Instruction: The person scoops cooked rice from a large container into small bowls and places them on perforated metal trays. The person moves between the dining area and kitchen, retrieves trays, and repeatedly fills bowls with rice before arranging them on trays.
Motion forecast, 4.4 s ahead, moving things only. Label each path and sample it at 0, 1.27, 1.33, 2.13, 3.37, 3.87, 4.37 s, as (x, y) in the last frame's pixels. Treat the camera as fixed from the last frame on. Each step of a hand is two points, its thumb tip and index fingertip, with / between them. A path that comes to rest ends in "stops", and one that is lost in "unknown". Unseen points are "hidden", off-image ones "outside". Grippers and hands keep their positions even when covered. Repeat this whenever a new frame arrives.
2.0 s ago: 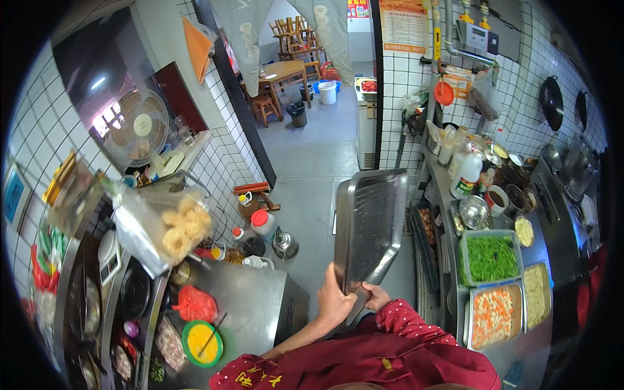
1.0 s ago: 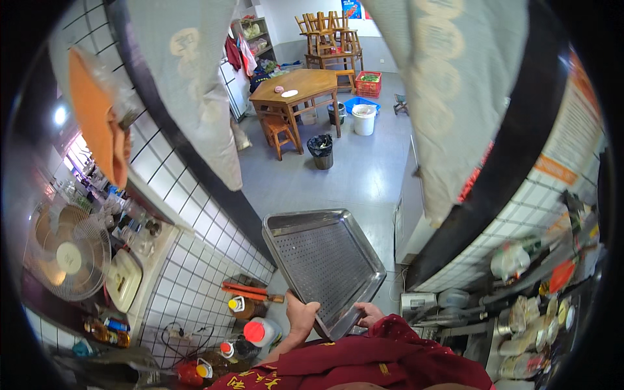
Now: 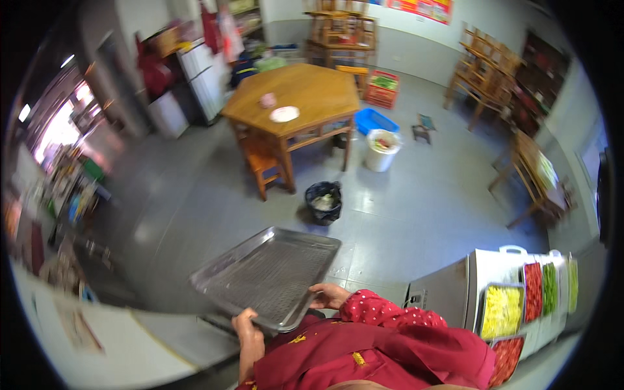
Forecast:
perforated metal tray: (268, 276) (182, 196) (181, 193) (151, 180) (78, 189) (71, 212) (73, 228)
perforated metal tray: (268, 278) (182, 195) (181, 193) (151, 180) (78, 189) (71, 211) (73, 227)
left hand: (252, 314)/(245, 305) (172, 192)/(166, 196) (171, 189)/(166, 193) (140, 172)/(143, 176) (75, 185)/(76, 191) (78, 203)/(78, 206) (82, 203)/(83, 206)
right hand: (309, 287)/(307, 290) (259, 122)/(261, 123) (263, 117)/(269, 116) (263, 69)/(272, 58) (84, 171)/(86, 176) (76, 193)/(77, 194) (73, 209)/(74, 212)

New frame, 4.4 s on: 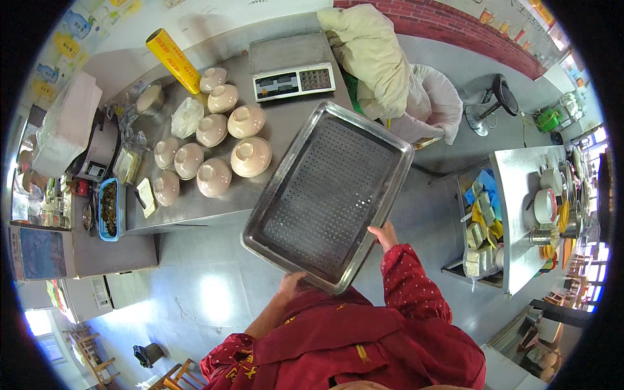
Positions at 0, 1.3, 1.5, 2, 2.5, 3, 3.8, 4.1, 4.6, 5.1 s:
perforated metal tray: (327, 195) (320, 166) (319, 163) (321, 163) (324, 158) (342, 150) (485, 229) (501, 263) (515, 254) (515, 247)
perforated metal tray: (327, 197) (320, 168) (320, 165) (322, 165) (325, 162) (308, 163) (325, 154) stops
left hand: (309, 280)/(309, 273) (315, 238)/(320, 237) (321, 233)/(328, 232) (262, 238)/(249, 242) (272, 210)/(269, 209) (246, 193)/(260, 201) (262, 197)/(259, 201) (269, 197)/(263, 200) (229, 222)/(226, 223) (237, 190)/(241, 193)
right hand: (370, 228)/(371, 223) (370, 174)/(380, 165) (372, 175)/(383, 157) (394, 165)/(401, 151) (386, 175)/(389, 170) (377, 160)/(382, 158) (471, 274)/(470, 274) (480, 291)/(477, 296) (484, 282)/(481, 280) (356, 167)/(352, 163)

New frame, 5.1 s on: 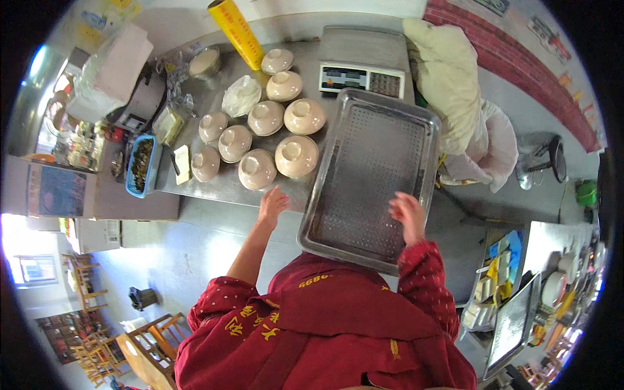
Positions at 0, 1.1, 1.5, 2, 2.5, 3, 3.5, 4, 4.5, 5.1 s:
white cloth in a plastic bag: (109, 73) (109, 73) (109, 73) (109, 73) (109, 73) (109, 73) (109, 73) (109, 73) (109, 73) (87, 98)
beige bowl of rice: (296, 158) (332, 173) (352, 197) (350, 190) (355, 187) (353, 180) (339, 175) (314, 192) hidden hidden
beige bowl of rice: (296, 155) (321, 172) (342, 195) (339, 188) (344, 186) (346, 181) (336, 176) (313, 191) hidden hidden
left hand: (277, 187)/(280, 188) (308, 182)/(307, 164) (336, 205)/(331, 182) (342, 205)/(334, 180) (349, 204)/(343, 176) (355, 197)/(350, 176) (330, 169)/(357, 178) (209, 195)/(221, 198) (152, 204)/(159, 203) (154, 193)/(160, 193)
right hand: (401, 203)/(399, 197) (346, 169)/(336, 173) (364, 203)/(353, 207) (348, 201)/(365, 182) (353, 199)/(365, 188) (353, 188)/(364, 181) (335, 185)/(343, 169) (311, 150)/(317, 132) (161, 114)/(157, 110) (98, 102)/(94, 99)

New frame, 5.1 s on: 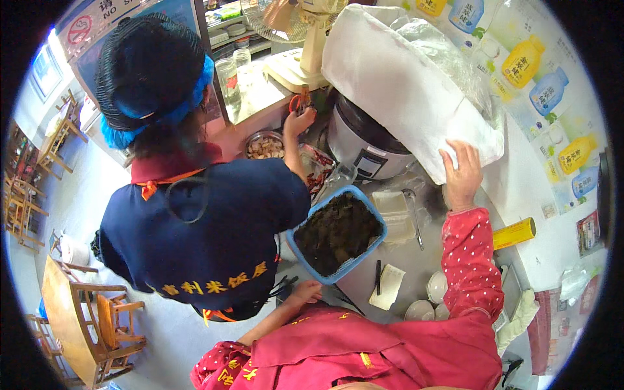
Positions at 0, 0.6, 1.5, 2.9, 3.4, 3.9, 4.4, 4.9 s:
white cloth in a plastic bag: (414, 88) (413, 95) (434, 139) (370, 123) (342, 121) (379, 108) (409, 98) (390, 78)
left hand: (319, 286)/(319, 287) (300, 271)/(301, 270) (376, 162)/(387, 158) (330, 187)/(342, 173) (258, 234)/(268, 205) (228, 312)/(231, 305) (223, 314)/(227, 309) (263, 320)/(268, 317)
right hand: (443, 152)/(450, 142) (439, 94)/(458, 73) (471, 183)/(493, 158) (435, 220)/(470, 186) (417, 221)/(465, 184) unknown

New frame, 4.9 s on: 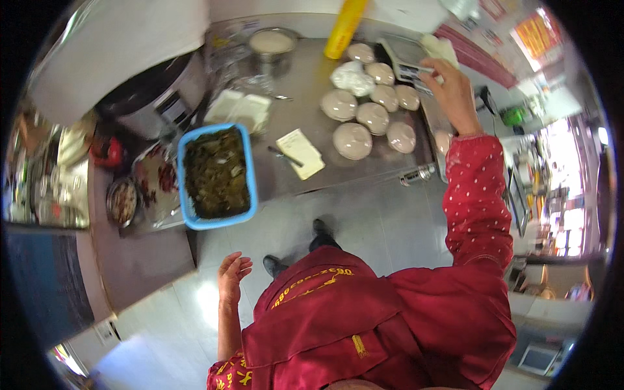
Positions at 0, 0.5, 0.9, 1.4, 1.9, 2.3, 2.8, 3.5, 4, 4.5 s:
beige bowl of rice: (444, 142) (444, 142) (444, 142) (441, 137) (429, 137) (430, 134) (434, 136) (439, 130) (443, 129) (448, 129)
beige bowl of rice: (444, 141) (444, 141) (444, 141) (439, 136) (427, 140) (428, 136) (433, 138) (437, 131) (440, 131) (443, 132)
left hand: (238, 259)/(241, 253) (366, 179)/(364, 180) (422, 154)/(418, 150) (432, 149)/(424, 139) (437, 146)/(424, 145) (437, 144)/(416, 141) (444, 143)/(429, 141) (444, 135)/(432, 134) (447, 136)/(436, 129) (449, 145)/(440, 131)
right hand: (424, 77)/(424, 64) (417, 187)/(417, 178) (445, 170)/(448, 164) (447, 144)/(447, 131) (428, 133)/(420, 123) (429, 124)/(418, 122) (432, 129)/(424, 130) (441, 130)/(430, 121) (446, 124)/(434, 118) (443, 123)/(433, 124)

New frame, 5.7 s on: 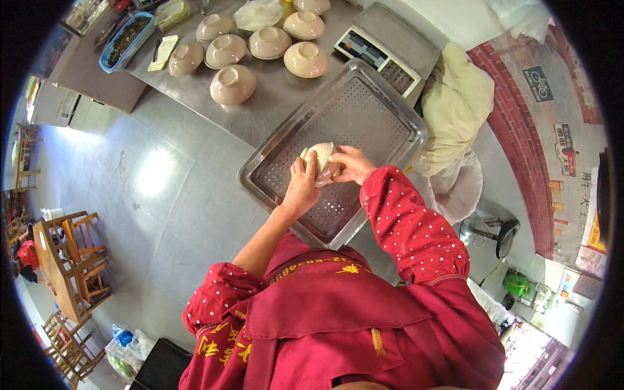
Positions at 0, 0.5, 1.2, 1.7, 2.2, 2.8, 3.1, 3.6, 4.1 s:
beige bowl of rice: (327, 165) (327, 163) (329, 170) (368, 108) (358, 79) stops
beige bowl of rice: (316, 161) (317, 160) (305, 150) (293, 158) (324, 160) (390, 109) stops
pair of beige bowls, rim to rim: (305, 59) (305, 59) (305, 59) (305, 59) (305, 59) (305, 59) (305, 59) (299, 69) (313, 114)
left hand: (313, 185)/(311, 152) (316, 185)/(313, 151) (303, 171)/(297, 140) (282, 179)/(278, 157) (305, 177)/(302, 155) (297, 133)/(303, 125) (285, 78)/(288, 80) (288, 75)/(292, 77) (304, 135)/(300, 123)
right hand: (330, 155)/(328, 150) (329, 154)/(335, 150) (342, 173)/(345, 165) (372, 126)/(373, 115) (340, 160)/(330, 160) (389, 126)/(378, 122) (325, 77)/(337, 73) (297, 72)/(317, 63) (313, 130)/(337, 113)

